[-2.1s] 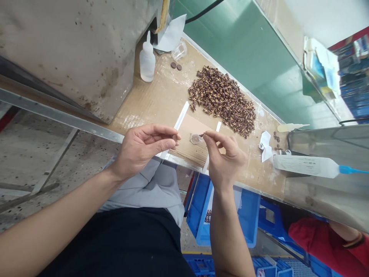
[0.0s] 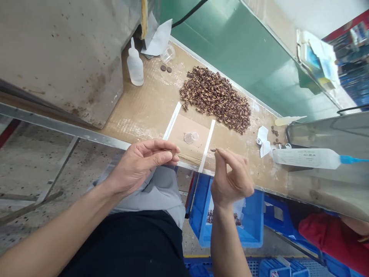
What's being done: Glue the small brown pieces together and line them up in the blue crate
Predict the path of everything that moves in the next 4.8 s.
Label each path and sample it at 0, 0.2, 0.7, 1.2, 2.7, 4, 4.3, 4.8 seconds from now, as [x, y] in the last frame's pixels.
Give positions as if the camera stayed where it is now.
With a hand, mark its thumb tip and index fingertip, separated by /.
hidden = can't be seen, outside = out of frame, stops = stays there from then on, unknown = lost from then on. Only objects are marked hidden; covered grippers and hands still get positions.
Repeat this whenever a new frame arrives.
small brown and gold figurine: [213, 150] [218, 158] [214, 158] [222, 162] [200, 164] [202, 169] [204, 166] [201, 172]
small brown round base: [174, 153] [181, 157] [190, 162] [200, 168] [194, 167] [197, 169] [198, 168] [194, 171]
left hand: [176, 154]/[175, 148] [183, 156]/[183, 153] [193, 161]/[194, 159] [205, 170]/[208, 168] [194, 165]/[190, 163] [203, 165]/[194, 166] [195, 158]/[193, 159] [193, 173]/[196, 187]
right hand: [216, 154]/[216, 153] [222, 161]/[230, 159] [218, 154]/[214, 154] [225, 159]/[217, 153] [205, 165]/[210, 165] [203, 172]/[212, 172] [206, 169]/[213, 169] [202, 174]/[210, 173]

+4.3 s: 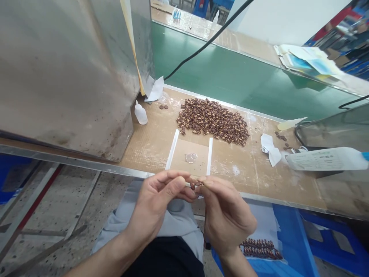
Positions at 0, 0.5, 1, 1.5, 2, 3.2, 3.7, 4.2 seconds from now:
small brown and gold figurine: [198, 184] [196, 189] [229, 166] [230, 164] [236, 176] [243, 212] [283, 221] hidden
small brown round base: [193, 186] [191, 189] [225, 165] [228, 164] [232, 175] [237, 209] [280, 220] hidden
left hand: [187, 178]/[189, 179] [189, 191]/[193, 203] [186, 182]/[186, 192] [180, 181]/[182, 187] [196, 190]/[200, 195] [225, 213]/[233, 216] unknown
right hand: [203, 187]/[204, 186] [200, 191]/[201, 190] [230, 170]/[230, 168] [235, 167]/[231, 164] [240, 181]/[242, 177] [247, 214]/[261, 215] [289, 225]/[279, 218] [278, 237]/[284, 236]

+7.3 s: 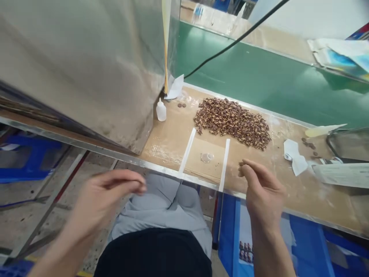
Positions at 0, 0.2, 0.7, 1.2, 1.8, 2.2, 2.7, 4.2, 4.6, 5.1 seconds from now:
small brown and gold figurine: [242, 164] [207, 185] [197, 186] [221, 172] [224, 165] [215, 156] [210, 156] [216, 154] [216, 158] [215, 158]
small brown round base: hidden [185, 183] [193, 186] [191, 182] [188, 175] [182, 159] stops
right hand: [241, 165]/[241, 161] [213, 184]/[213, 182] [200, 184]/[199, 186] [222, 173]/[222, 172] [229, 167]/[226, 165] [221, 156]/[219, 155] [215, 155]/[211, 156] [220, 155]/[218, 155] [221, 157]/[218, 158] [221, 158]/[218, 158]

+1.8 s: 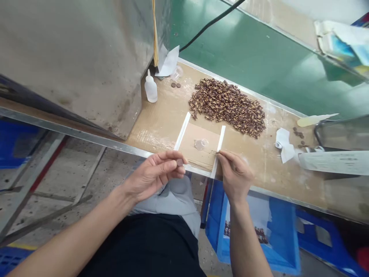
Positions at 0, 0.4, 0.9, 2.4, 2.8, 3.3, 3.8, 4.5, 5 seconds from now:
small brown and gold figurine: [217, 152] [209, 142] [204, 142] [210, 140] [210, 144] [209, 145] [209, 144] [214, 148] [213, 151]
small brown round base: [179, 162] [173, 144] stops
left hand: [179, 162]/[181, 155] [174, 143]/[175, 139] [173, 144]/[175, 141] [172, 144]/[175, 141] [173, 144]/[175, 141] stops
right hand: [222, 154]/[219, 153] [216, 142]/[213, 141] [210, 141]/[205, 142] [215, 141]/[212, 141] [215, 143]/[212, 144] [215, 145]/[212, 145] [214, 145]/[213, 144] [220, 150]/[216, 150] [222, 154]/[217, 154]

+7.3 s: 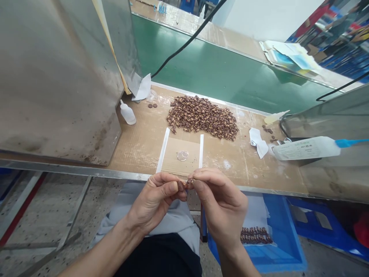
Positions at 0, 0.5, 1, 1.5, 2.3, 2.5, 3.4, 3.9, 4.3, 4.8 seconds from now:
small brown and gold figurine: [190, 182] [187, 181] [186, 183] [188, 185] [186, 185] [186, 185] [186, 185] [193, 191] [191, 192] [191, 180]
small brown round base: [182, 185] [181, 186] [181, 185] [182, 186] [182, 186] [182, 186] [184, 186] [191, 190] [189, 191] [189, 181]
left hand: [181, 184]/[177, 184] [180, 184]/[176, 183] [180, 183]/[176, 182] [183, 182]/[180, 183] [186, 184]/[181, 184] [186, 184]/[181, 184] [188, 186]/[179, 186] [191, 192]/[182, 190] [188, 195]/[179, 192] [189, 182]/[185, 180]
right hand: [195, 181]/[195, 180] [191, 181]/[190, 181] [193, 183]/[189, 184] [193, 186]/[191, 186] [195, 187]/[190, 186] [195, 187]/[190, 186] [191, 188]/[190, 189] [200, 195]/[200, 194] [199, 198]/[199, 197] [198, 186]/[198, 185]

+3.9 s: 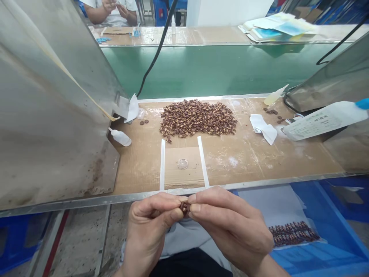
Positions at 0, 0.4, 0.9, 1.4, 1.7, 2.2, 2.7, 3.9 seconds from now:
small brown and gold figurine: [186, 208] [186, 209] [185, 194] [187, 187] [187, 186] [184, 186] [182, 188] [184, 189]
small brown round base: [184, 208] [183, 209] [183, 196] [185, 188] [186, 188] [182, 187] [181, 190] [181, 192]
left hand: [184, 209]/[176, 208] [184, 213]/[174, 211] [182, 198]/[180, 195] [182, 199]/[177, 188] [184, 200]/[179, 188] [181, 191]/[178, 186] [181, 191]/[180, 183] [180, 190]/[181, 184]
right hand: [196, 211]/[190, 213] [196, 214]/[190, 216] [195, 199]/[190, 201] [199, 193]/[190, 192] [201, 193]/[191, 191] [194, 191]/[187, 191] [187, 188]/[184, 193] [193, 190]/[187, 192]

